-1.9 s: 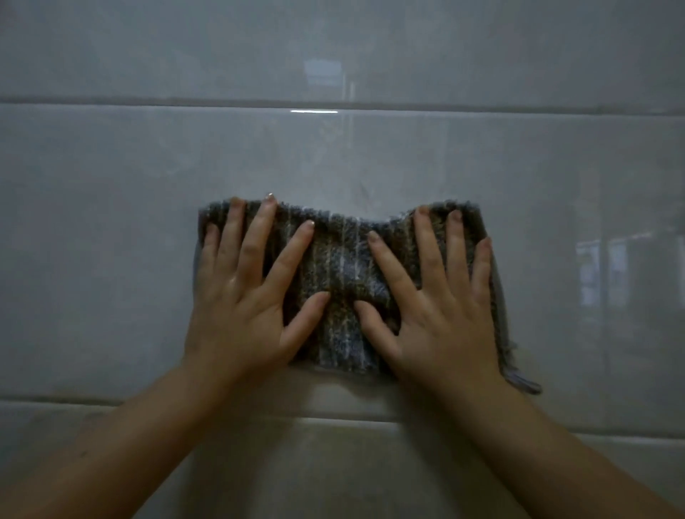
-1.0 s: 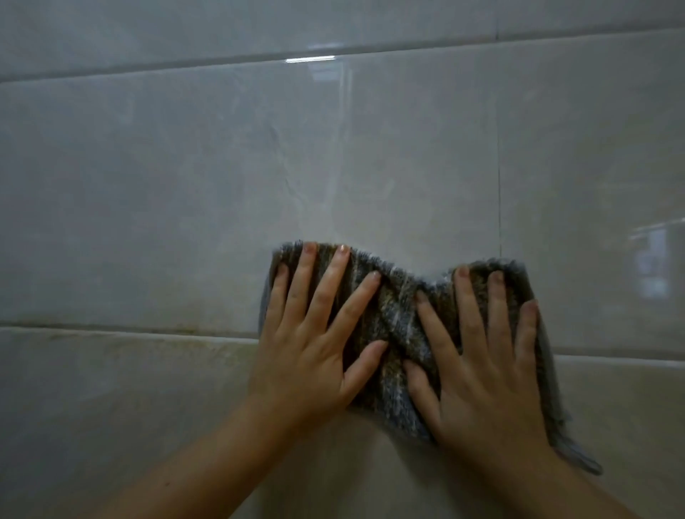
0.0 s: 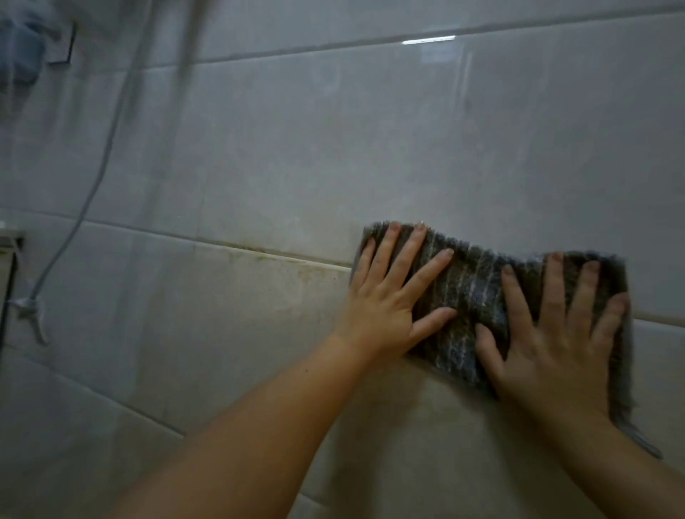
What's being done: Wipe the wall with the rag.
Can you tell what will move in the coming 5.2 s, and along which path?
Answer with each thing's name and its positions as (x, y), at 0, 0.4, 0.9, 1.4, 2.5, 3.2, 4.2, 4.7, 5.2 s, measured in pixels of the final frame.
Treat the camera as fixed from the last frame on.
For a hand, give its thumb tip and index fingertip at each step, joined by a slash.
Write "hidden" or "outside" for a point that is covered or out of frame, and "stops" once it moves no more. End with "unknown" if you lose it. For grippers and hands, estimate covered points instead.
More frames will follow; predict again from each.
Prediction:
gray striped rag: (484, 316) (417, 332) (306, 299) (269, 284) (209, 256) (169, 348) (200, 413) (238, 389) (302, 357)
left hand: (440, 303)/(435, 246) (385, 318)/(385, 265) (283, 293)/(279, 247) (244, 280)/(240, 238) (185, 263)/(179, 225) (153, 350)/(145, 311) (192, 410)/(187, 364) (230, 384)/(224, 338) (280, 361)/(275, 314)
right hand: (483, 318)/(516, 261) (410, 340)/(432, 286) (305, 312)/(325, 262) (265, 298)/(284, 255) (202, 263)/(216, 219) (168, 359)/(180, 319) (205, 428)/(212, 386) (240, 398)/(252, 356) (304, 377)/(315, 330)

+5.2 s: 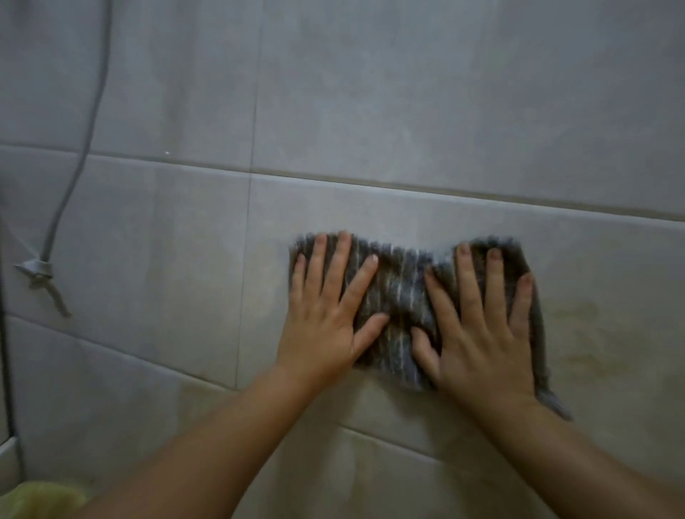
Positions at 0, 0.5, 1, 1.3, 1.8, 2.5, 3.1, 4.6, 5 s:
gray striped rag: (412, 312) (511, 310) (578, 290) (579, 381) (669, 390) outside (475, 404) (397, 414) (558, 462)
left hand: (382, 318)/(369, 263) (476, 310)/(464, 247) (550, 292)/(535, 226) (553, 380)/(548, 314) (643, 381)/(648, 315) outside (435, 392)/(434, 339) (383, 411)/(367, 363) (538, 457)/(533, 398)
right hand: (416, 334)/(427, 280) (524, 324)/(554, 260) (597, 312)/(638, 248) (585, 391)/(620, 329) (669, 391)/outside outside (472, 412)/(505, 369) (417, 432)/(419, 386) (577, 480)/(580, 431)

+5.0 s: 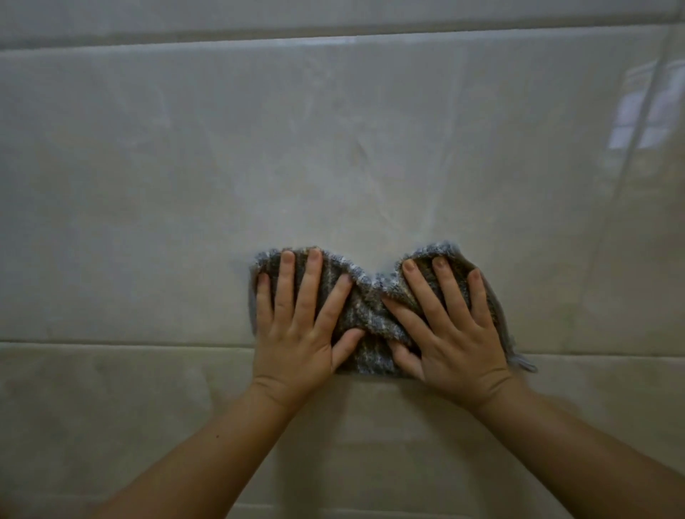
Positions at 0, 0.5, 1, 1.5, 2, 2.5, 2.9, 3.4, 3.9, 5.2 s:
gray striped rag: (377, 319) (527, 277) (525, 289) (522, 230) (622, 121) outside outside outside outside outside
left hand: (363, 320)/(348, 267) (498, 287)/(508, 222) (508, 285)/(515, 221) (508, 244)/(507, 165) (619, 130)/(614, 37) outside outside outside outside outside
right hand: (397, 330)/(393, 287) (529, 282)/(543, 230) (526, 298)/(550, 244) (533, 232)/(573, 169) (653, 101)/outside outside outside outside outside outside

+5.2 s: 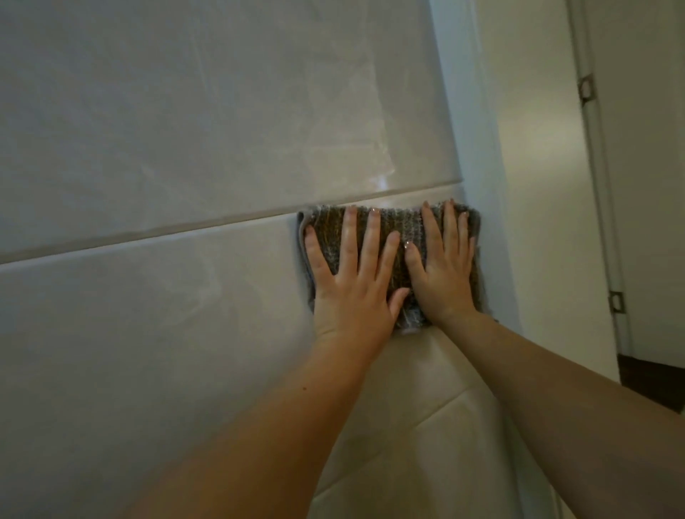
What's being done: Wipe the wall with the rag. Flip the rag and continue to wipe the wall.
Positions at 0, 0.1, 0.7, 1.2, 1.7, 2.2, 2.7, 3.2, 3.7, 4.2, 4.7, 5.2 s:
gray striped rag: (394, 268) (396, 289) (218, 390) outside (293, 463) (425, 378) (333, 449) outside outside hidden hidden hidden
left hand: (410, 284)/(395, 225) (408, 308)/(395, 248) (215, 423)/(191, 342) outside (303, 487)/(274, 427) (423, 406)/(409, 346) (326, 485)/(319, 408) outside outside outside unknown
right hand: (410, 248)/(428, 208) (412, 268)/(429, 231) (241, 357)/(275, 301) outside/(78, 452) (303, 435)/(293, 385) (432, 356)/(449, 316) (354, 419)/(384, 380) outside/(186, 498) outside unknown

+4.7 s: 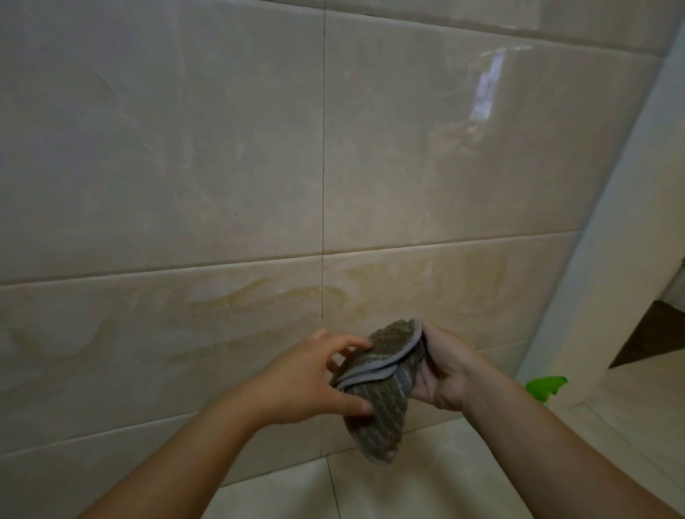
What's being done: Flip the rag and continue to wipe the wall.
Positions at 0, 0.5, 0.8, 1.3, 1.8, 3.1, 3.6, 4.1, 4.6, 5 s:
gray striped rag: (382, 383) (383, 412) (358, 386) (391, 352) (383, 327) (390, 378) (393, 376) (365, 365) (375, 340) (405, 323)
left hand: (373, 405)/(375, 355) (397, 383)/(385, 355) (343, 317)/(342, 327) (363, 329)/(363, 372) (314, 302)/(342, 308) (382, 329)/(405, 346) (370, 369)/(369, 344) (360, 292)/(377, 287) (407, 263)/(432, 259) (434, 260)/(458, 259)
right hand: (402, 324)/(376, 351) (395, 340)/(372, 366) (393, 356)/(372, 358) (425, 301)/(383, 304) (467, 290)/(422, 292) (393, 331)/(408, 293) (398, 327)/(398, 303) (417, 328)/(413, 342) (419, 297)/(416, 271) (409, 272)/(368, 297)

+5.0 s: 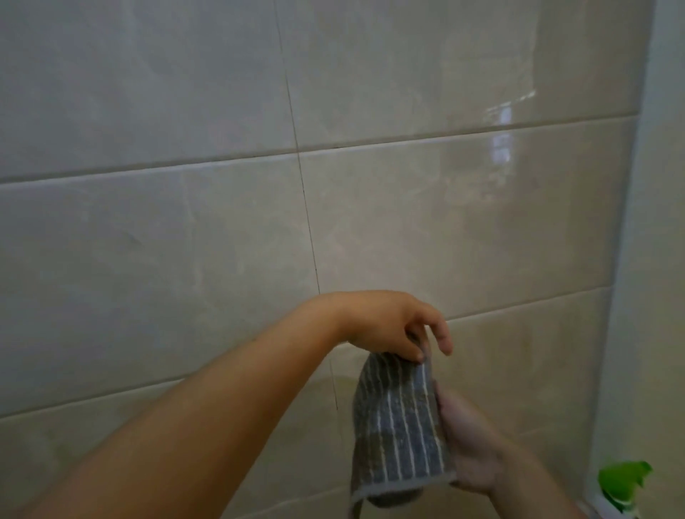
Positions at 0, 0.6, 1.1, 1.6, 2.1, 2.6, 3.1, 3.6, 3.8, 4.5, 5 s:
gray striped rag: (398, 428) (387, 211) (357, 265) (350, 306) (300, 292) (274, 298) (298, 282) (309, 207) (340, 260) (365, 274) (369, 271)
left hand: (420, 356)/(446, 352) (309, 284)/(323, 268) (276, 317)/(283, 293) (278, 321)/(282, 291) (243, 320)/(248, 292) (217, 321)/(192, 289) (233, 331)/(199, 298) (241, 327)/(205, 296) (242, 333)/(206, 300) (297, 318)/(275, 279) (308, 299)/(305, 256)
right hand: (391, 374)/(364, 396) (365, 230)/(378, 208) (315, 269)/(319, 234) (311, 328)/(308, 292) (275, 312)/(264, 279) (248, 319)/(235, 285) (274, 307)/(268, 271) (275, 229)/(275, 187) (302, 272)/(316, 237) (338, 281)/(343, 243) (328, 295)/(326, 258)

